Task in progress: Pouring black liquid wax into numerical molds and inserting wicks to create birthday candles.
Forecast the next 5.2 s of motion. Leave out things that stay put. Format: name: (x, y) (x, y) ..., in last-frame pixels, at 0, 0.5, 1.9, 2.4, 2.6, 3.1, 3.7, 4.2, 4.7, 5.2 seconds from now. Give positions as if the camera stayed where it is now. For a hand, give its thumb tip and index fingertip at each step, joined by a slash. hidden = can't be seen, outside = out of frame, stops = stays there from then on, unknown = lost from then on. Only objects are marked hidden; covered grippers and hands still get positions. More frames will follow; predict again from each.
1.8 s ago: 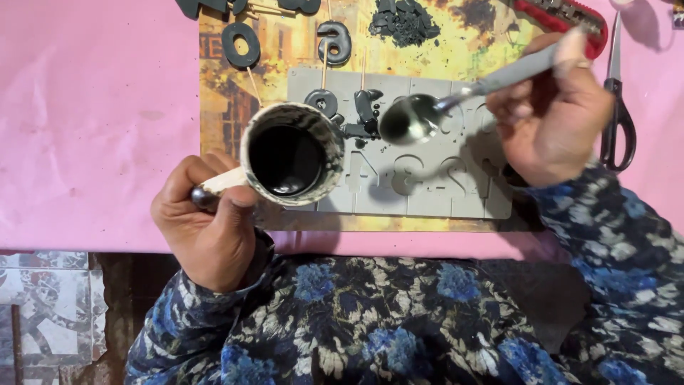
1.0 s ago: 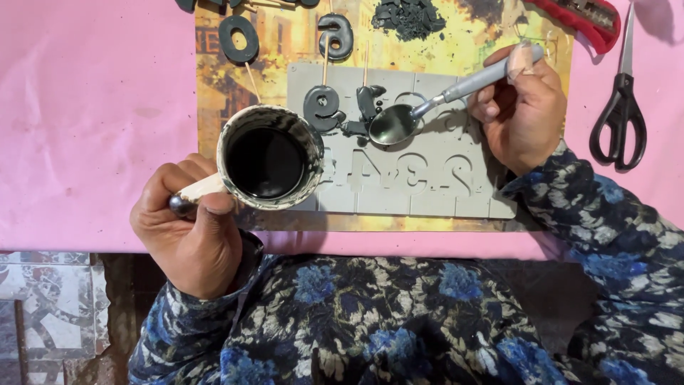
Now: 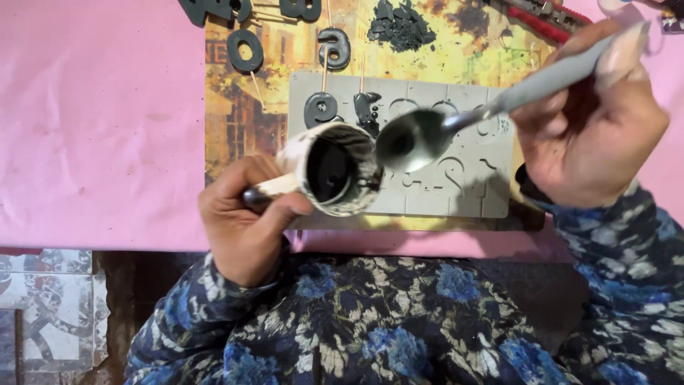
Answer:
white mug of black wax: (331, 169) (370, 172) (278, 166) (280, 170) (282, 170) (283, 169) (284, 169) (285, 170) (290, 169) (292, 169)
metal spoon with gray handle: (502, 104) (434, 159) (478, 110) (475, 112) (473, 110) (475, 94) (492, 92) (488, 109) (498, 102) (491, 108)
left hand: (309, 199)/(282, 204) (366, 201)/(315, 210) (230, 203)/(214, 217) (230, 207)/(213, 219) (233, 207)/(214, 218) (234, 204)/(215, 218) (237, 204)/(216, 218) (239, 206)/(217, 219) (243, 200)/(223, 218) (246, 203)/(224, 218)
right hand: (598, 52)/(569, 56) (491, 132)/(466, 134) (552, 89)/(528, 90) (535, 94)/(521, 91) (533, 93)/(522, 88) (538, 77)/(527, 73) (550, 81)/(543, 72) (545, 98)/(542, 87) (563, 87)/(549, 83) (567, 70)/(537, 86)

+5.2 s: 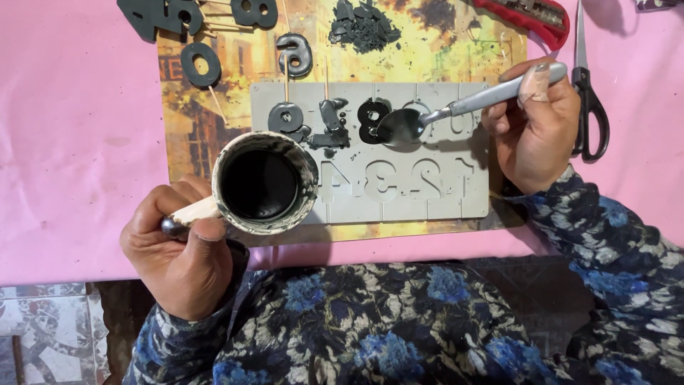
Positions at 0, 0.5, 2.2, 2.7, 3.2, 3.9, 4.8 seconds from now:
white mug of black wax: (263, 184) (261, 184) (211, 188) (176, 182) (188, 175) (208, 179) (205, 176)
metal spoon with gray handle: (465, 106) (469, 105) (247, 145) (209, 136) (226, 131) (250, 133) (247, 131)
black number 8 candle: (253, 11) (253, 11) (253, 11) outside outside (373, 117) (363, 115)
left hand: (215, 223)/(197, 238) (211, 222)/(195, 238) (150, 222)/(156, 237) (113, 218)/(123, 233) (117, 218)/(131, 227) (142, 218)/(146, 225) (140, 214)/(145, 224)
right hand: (535, 65)/(509, 82) (539, 62)/(513, 81) (243, 6)/outside unknown

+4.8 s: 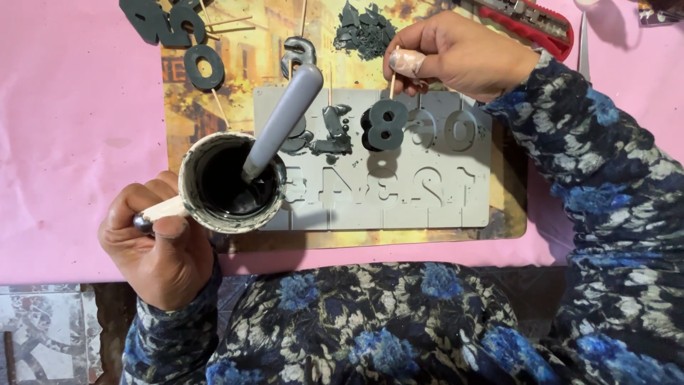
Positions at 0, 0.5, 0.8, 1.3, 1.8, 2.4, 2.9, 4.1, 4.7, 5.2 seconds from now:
right hand: (394, 66)/(387, 80) (384, 63)/(399, 81) (379, 68)/(380, 79) (375, 65)/(377, 79) (373, 72)/(376, 85) (372, 73)/(380, 85) (371, 77)/(381, 70) (421, 183)/(380, 140) (417, 188)/(373, 142) (442, 176)/(399, 120)

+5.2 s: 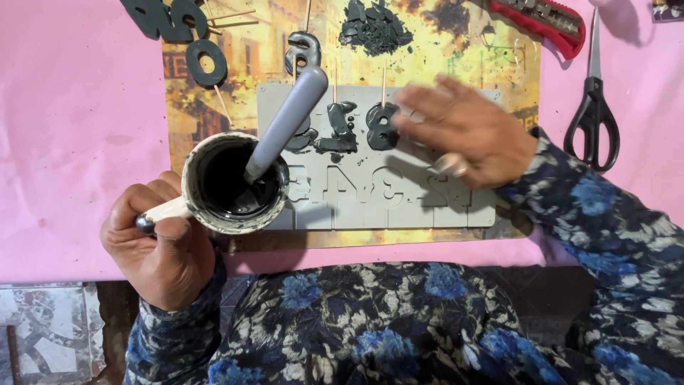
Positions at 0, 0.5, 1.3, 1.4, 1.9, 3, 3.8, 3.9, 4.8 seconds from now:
white mug of black wax: (233, 184) (351, 194) (385, 189) (388, 186) (374, 171) (270, 176) (273, 177) (274, 177) (298, 177)
metal spoon with gray handle: (275, 138) (413, 164) (455, 159) (457, 151) (474, 128) (490, 110) (513, 90) (514, 86) (530, 66)
left hand: (175, 224)/(171, 231) (321, 232)/(295, 226) (374, 209)/(325, 222) (372, 202)/(334, 216) (345, 188)/(312, 202) (214, 215)/(203, 228) (219, 206)/(206, 230) (218, 214)/(206, 230) (251, 213)/(230, 224)
right hand: (443, 173)/(401, 117) (431, 161)/(413, 134) (521, 126)/(499, 131) (520, 127)/(507, 121) (550, 101)/(530, 97) (546, 96)/(538, 88) (569, 68)/(559, 66) (575, 58)/(559, 64) (621, 38)/(589, 45)

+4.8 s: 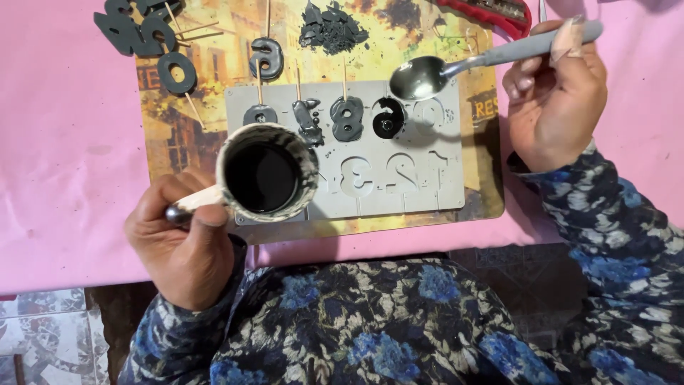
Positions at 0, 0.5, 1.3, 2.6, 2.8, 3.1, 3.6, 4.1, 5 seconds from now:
white mug of black wax: (265, 173) (339, 172) (338, 164) (250, 168) (250, 170) (250, 169) (254, 170) (276, 169) (282, 184)
metal spoon with gray handle: (489, 58) (438, 134) (430, 117) (459, 73) (468, 73) (474, 91) (481, 84) (475, 83) (321, 140)
left hand: (216, 207)/(202, 222) (336, 195)/(291, 209) (325, 181)/(286, 200) (206, 196)/(187, 220) (204, 198)/(189, 221) (203, 199)/(189, 220) (211, 197)/(194, 218) (244, 191)/(217, 213) (245, 207)/(226, 221)
right hand: (569, 25)/(541, 34) (497, 118)/(472, 103) (483, 92)/(478, 85) (506, 56)/(499, 49) (520, 52)/(507, 51) (521, 72)/(513, 65) (531, 62)/(520, 60) (536, 42)/(518, 51) outside/(325, 23)

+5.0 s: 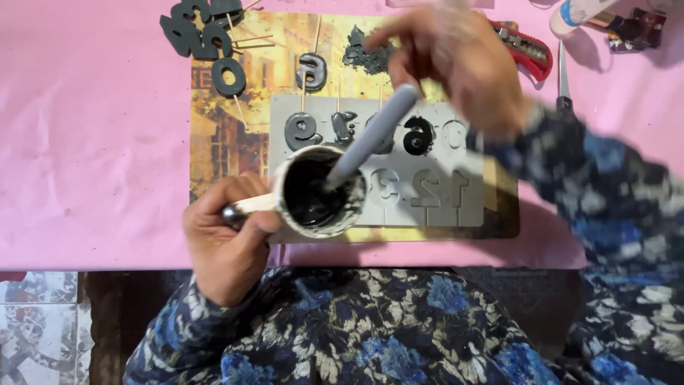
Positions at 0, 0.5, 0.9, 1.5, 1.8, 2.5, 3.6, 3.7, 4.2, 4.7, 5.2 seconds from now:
white mug of black wax: (317, 192) (210, 201) (220, 193) (243, 193) stops
metal spoon with gray handle: (358, 153) (235, 155) (248, 145) (274, 146) stops
black number 6 candle: (311, 73) (315, 88) (400, 105) (409, 148) (406, 149) (406, 148) (404, 142) stops
left hand: (283, 211)/(261, 224) (150, 230)/(151, 255) (162, 229)/(162, 242) (188, 226)/(182, 239) (186, 225)/(181, 240) (189, 221)/(182, 238) (185, 222)/(181, 236) (185, 222)/(181, 238) (187, 221)/(182, 238) (184, 224)/(178, 239) (183, 227)/(177, 242)
right hand: (428, 14)/(369, 47) (320, 51)/(317, 49) (420, 59)/(408, 64) (418, 113)/(412, 118) (410, 113)/(405, 120) (415, 105)/(399, 119) (441, 191)/(395, 158) (440, 189)/(394, 158) (438, 187)/(392, 158) (442, 181)/(395, 151) (442, 179)/(397, 154)

